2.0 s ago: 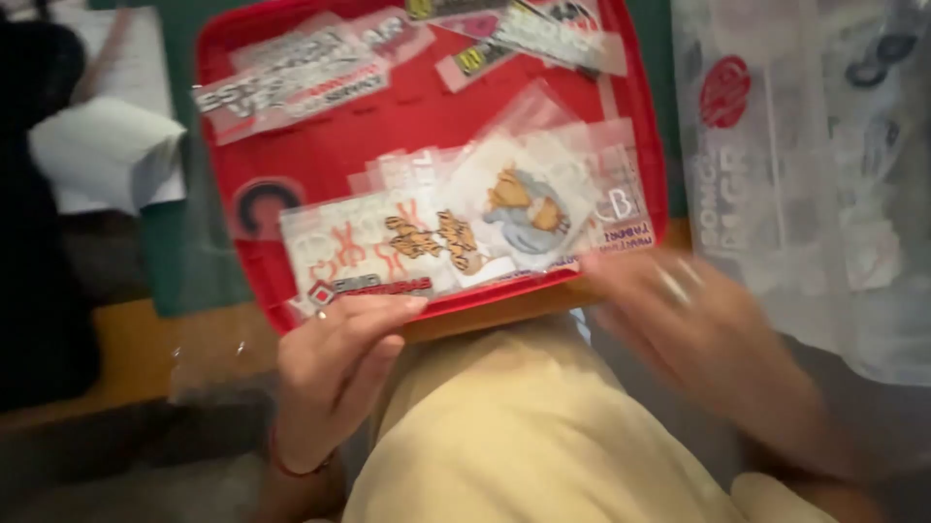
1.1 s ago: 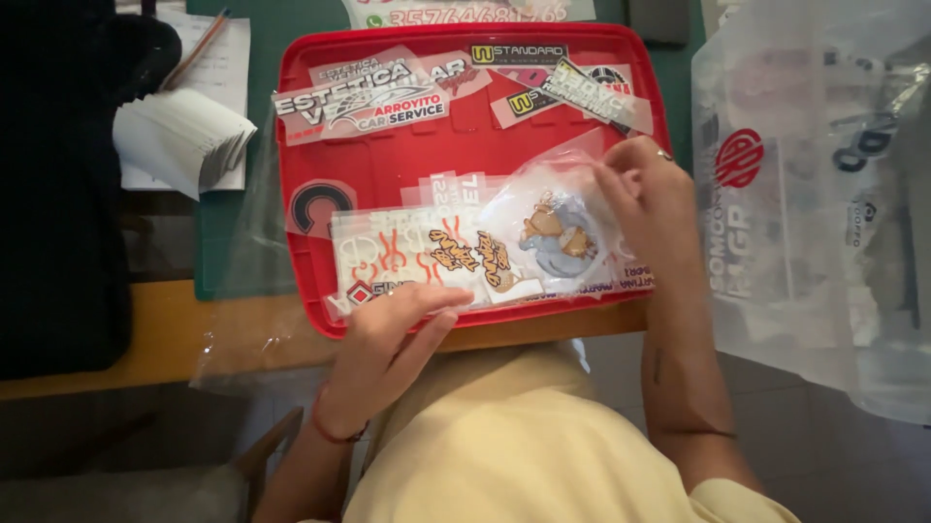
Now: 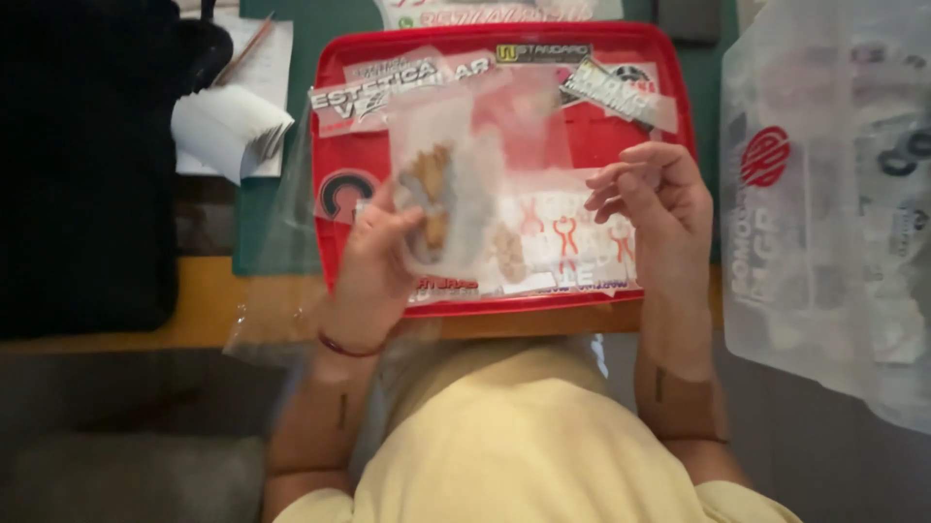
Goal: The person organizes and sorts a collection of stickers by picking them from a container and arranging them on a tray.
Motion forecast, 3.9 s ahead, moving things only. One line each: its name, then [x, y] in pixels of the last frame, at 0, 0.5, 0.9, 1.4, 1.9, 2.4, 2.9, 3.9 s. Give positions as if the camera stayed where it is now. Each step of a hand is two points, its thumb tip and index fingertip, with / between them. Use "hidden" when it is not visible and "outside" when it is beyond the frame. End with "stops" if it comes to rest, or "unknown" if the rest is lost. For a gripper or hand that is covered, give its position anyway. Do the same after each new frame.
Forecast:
clear plastic sticker bag: [473, 167] [449, 176] [525, 266] [520, 227] [493, 215] [486, 210] [492, 225] [502, 240]
stack of assorted stickers: [444, 200] [420, 199] [491, 279] [456, 252] [418, 218] [406, 216] [424, 225] [453, 234]
left hand: [418, 210]/[419, 164] [393, 211]/[407, 156] [458, 275]/[476, 249] [434, 255]/[445, 195] [379, 184]/[385, 177] [370, 178]/[377, 168] [395, 184]/[408, 176] [454, 179]/[468, 171]
right hand: [625, 176]/[634, 157] [625, 206]/[583, 228] [649, 201]/[536, 169] [627, 178]/[633, 192] [610, 166]/[630, 167] [615, 168]/[619, 164] [597, 210]/[570, 169] [511, 285]/[505, 259]

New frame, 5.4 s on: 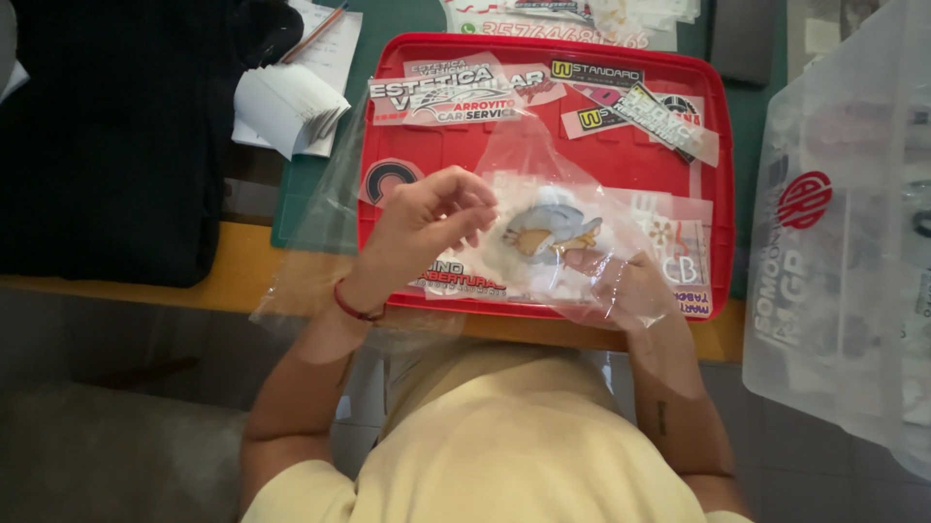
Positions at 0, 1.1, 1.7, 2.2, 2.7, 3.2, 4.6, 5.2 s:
clear plastic sticker bag: [553, 232] [490, 234] stops
stack of assorted stickers: [550, 235] [653, 197] [585, 179] [568, 185] [542, 150] [536, 148] [548, 178] [548, 178]
small paw print sticker: hidden hidden hidden [579, 200] [592, 217] [590, 226] stops
red cartoon character sticker: hidden hidden [587, 168] [561, 170] [535, 149] [536, 141] [573, 155] [596, 144]
pixel hearts sticker: hidden hidden hidden [605, 173] [570, 136] [574, 128] [532, 150] [543, 147]
left hand: [491, 216]/[494, 202] [426, 194]/[392, 125] [561, 189]/[569, 172] [541, 188]/[549, 147] [509, 151]/[521, 100] [510, 148]/[514, 83] [516, 183]/[518, 185] [523, 176]/[529, 178]
right hand: [568, 258]/[568, 232] [649, 228]/[677, 196] [593, 235]/[570, 208] [540, 277]/[556, 227] [575, 276]/[573, 255] [639, 179]/[655, 111] [604, 143]/[611, 155] [630, 134]/[630, 159]

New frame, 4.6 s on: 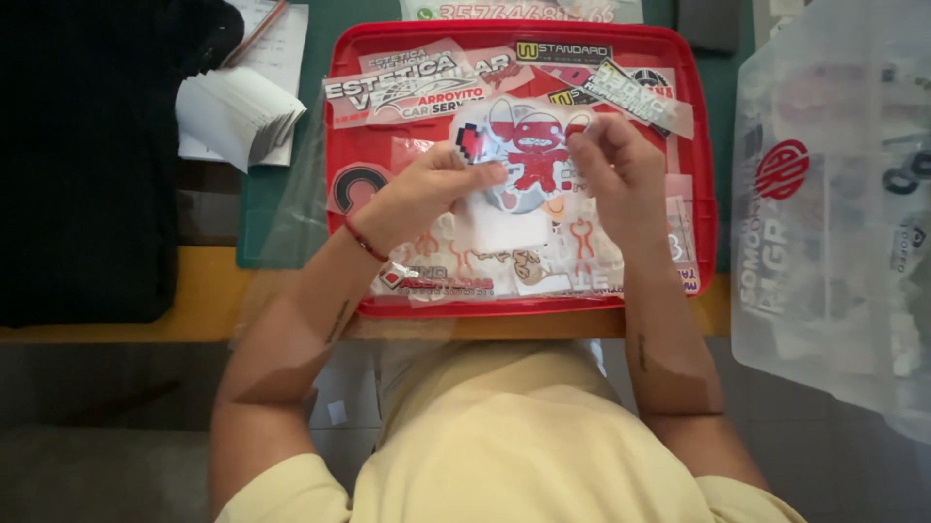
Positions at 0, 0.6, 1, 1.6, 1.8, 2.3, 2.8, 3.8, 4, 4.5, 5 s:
stack of assorted stickers: [512, 171] [511, 173] [482, 124] [475, 120] [490, 142] [512, 167] [507, 163] [496, 149] [518, 179] [508, 172] [469, 116]
red cartoon character sticker: [531, 151] [550, 140] [631, 102] [541, 198] [548, 211] [526, 219] stops
pixel hearts sticker: [492, 145] [501, 143] [473, 103] [468, 98] [490, 121] [516, 147] [577, 114] [555, 218] stops
round pink rainbow sticker: hidden hidden hidden [468, 69] [491, 95] [523, 125] [514, 132] [496, 111] [531, 148] [596, 132] [582, 140]
Patrick Star sticker: hidden hidden hidden hidden hidden hidden hidden hidden hidden [498, 155] [451, 106]
gray elephant sticker: hidden hidden [489, 134] [484, 127] [497, 149] [519, 176] [519, 169] [506, 154] [525, 186] [521, 173] [484, 118]
left hand: [481, 178]/[483, 180] [485, 172]/[492, 173] [460, 122]/[462, 125] [450, 117]/[464, 117] [482, 132]/[448, 152] [498, 165]/[475, 181] [493, 170]/[504, 157] [498, 149]/[492, 136] [510, 188]/[514, 175] [501, 178]/[512, 158] [457, 121]/[466, 106]
right hand: [565, 134]/[572, 145] [590, 123]/[592, 148] [670, 108]/[683, 94] [576, 178]/[562, 172] [572, 184]/[571, 169] [556, 163]/[575, 145] [628, 130]/[635, 108] [592, 152]/[576, 126] [565, 149]/[580, 106] [619, 134]/[631, 110] [609, 147]/[604, 116]

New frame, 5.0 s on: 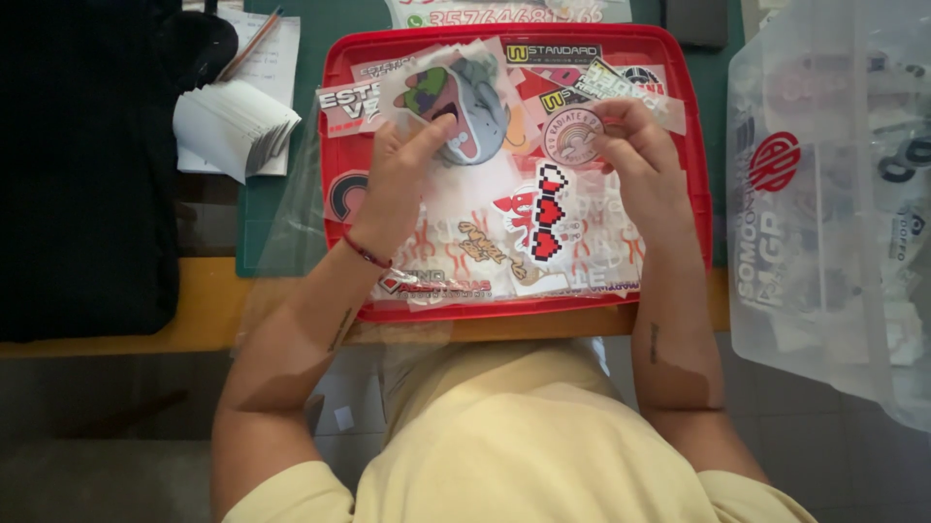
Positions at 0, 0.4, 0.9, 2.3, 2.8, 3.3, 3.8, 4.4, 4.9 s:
stack of assorted stickers: [460, 119] [460, 117] [461, 118] [461, 121] [460, 122] [459, 122] [458, 117] [509, 191] [513, 198]
round pink rainbow sticker: [575, 138] [582, 123] [585, 118] [577, 120] [592, 111] [583, 120] [547, 171] hidden hidden
Patrick Star sticker: [441, 110] [439, 109] [442, 108] [443, 111] [442, 112] [441, 113] [439, 105] [502, 171] [544, 145]
gray elephant sticker: [474, 121] [474, 119] [476, 120] [476, 123] [475, 124] [474, 124] [473, 117] [519, 194] [523, 194]
left hand: [447, 124]/[456, 110] [441, 123]/[447, 123] [446, 127]/[451, 108] [460, 123]/[454, 111] [444, 129]/[451, 117] [443, 128]/[449, 110] [442, 121]/[448, 102] [505, 196]/[501, 188] [503, 208]/[505, 192]
right hand: [602, 143]/[595, 113] [612, 133]/[603, 120] [601, 137]/[608, 120] [589, 138]/[606, 114] [603, 133]/[601, 121] [610, 132]/[591, 127] [576, 172]/[554, 145] [542, 171]/[557, 132] [563, 150]/[563, 161]

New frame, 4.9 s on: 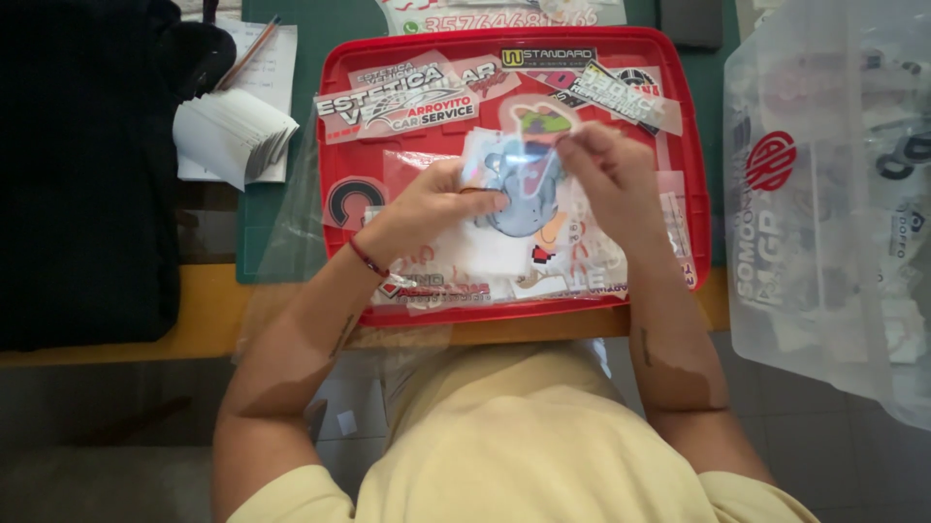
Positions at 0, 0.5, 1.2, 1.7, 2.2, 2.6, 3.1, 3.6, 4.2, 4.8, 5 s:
stack of assorted stickers: [509, 196] [457, 118] [501, 160] [504, 161] [502, 165] [495, 162] [495, 164] [463, 115] [444, 103] [492, 155] [496, 163]
Patrick Star sticker: [538, 142] [541, 173] [544, 217] [544, 217] [544, 217] [544, 217] [544, 217] [544, 217] hidden hidden hidden
gray elephant sticker: [519, 192] [456, 113] [507, 154] [516, 154] [513, 159] [527, 149] [530, 163] [598, 141] [572, 182] [548, 219] [548, 219]
teal and orange leaf sticker: hidden hidden hidden hidden hidden hidden hidden [473, 102] [449, 79] [514, 142] [523, 152]
left hand: [499, 206]/[501, 191] [461, 121]/[444, 115] [496, 172]/[484, 169] [496, 178]/[491, 167] [493, 182]/[492, 164] [488, 182]/[487, 164] [489, 180]/[491, 159] [452, 129]/[454, 97] [427, 110]/[430, 108] [479, 165]/[487, 145] [485, 176]/[490, 162]
right hand: [558, 147]/[559, 158] [582, 155]/[568, 167] [547, 160]/[559, 140] [561, 149]/[557, 140] [544, 150]/[564, 149] [575, 136]/[569, 136] [567, 138]/[568, 125] [649, 131]/[649, 98] [524, 222]/[512, 229] [557, 132]/[566, 118] [547, 146]/[562, 145]

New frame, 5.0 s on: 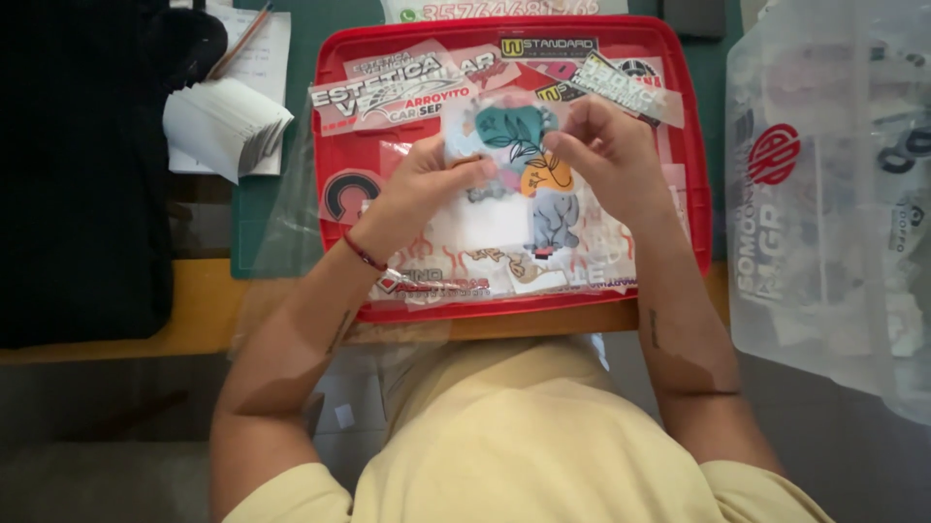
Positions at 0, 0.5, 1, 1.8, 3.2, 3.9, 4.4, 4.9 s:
stack of assorted stickers: [498, 160] [480, 157] [478, 151] [468, 128] [502, 177] [488, 154] [486, 162] [441, 102]
teal and orange leaf sticker: [527, 148] [549, 118] [552, 118] [585, 124] [549, 207] stops
pink flower sticker: hidden [501, 110] [510, 108] [486, 79] [556, 145] [538, 247] stops
white lettering sticker: hidden [477, 141] [472, 135] [451, 115] [502, 151] [492, 131] [501, 145] [549, 149]
left hand: [487, 172]/[492, 158] [485, 165]/[477, 148] [481, 161]/[470, 142] [455, 139]/[460, 121] [494, 185]/[500, 176] [474, 151]/[464, 146] [474, 161]/[485, 149] [437, 109]/[427, 105]
right hand: [549, 142]/[565, 142] [586, 115]/[576, 142] [591, 117]/[573, 131] [611, 137]/[605, 104] [567, 132]/[569, 144] [580, 156]/[571, 135] [543, 152]/[531, 143] [588, 151]/[582, 138]

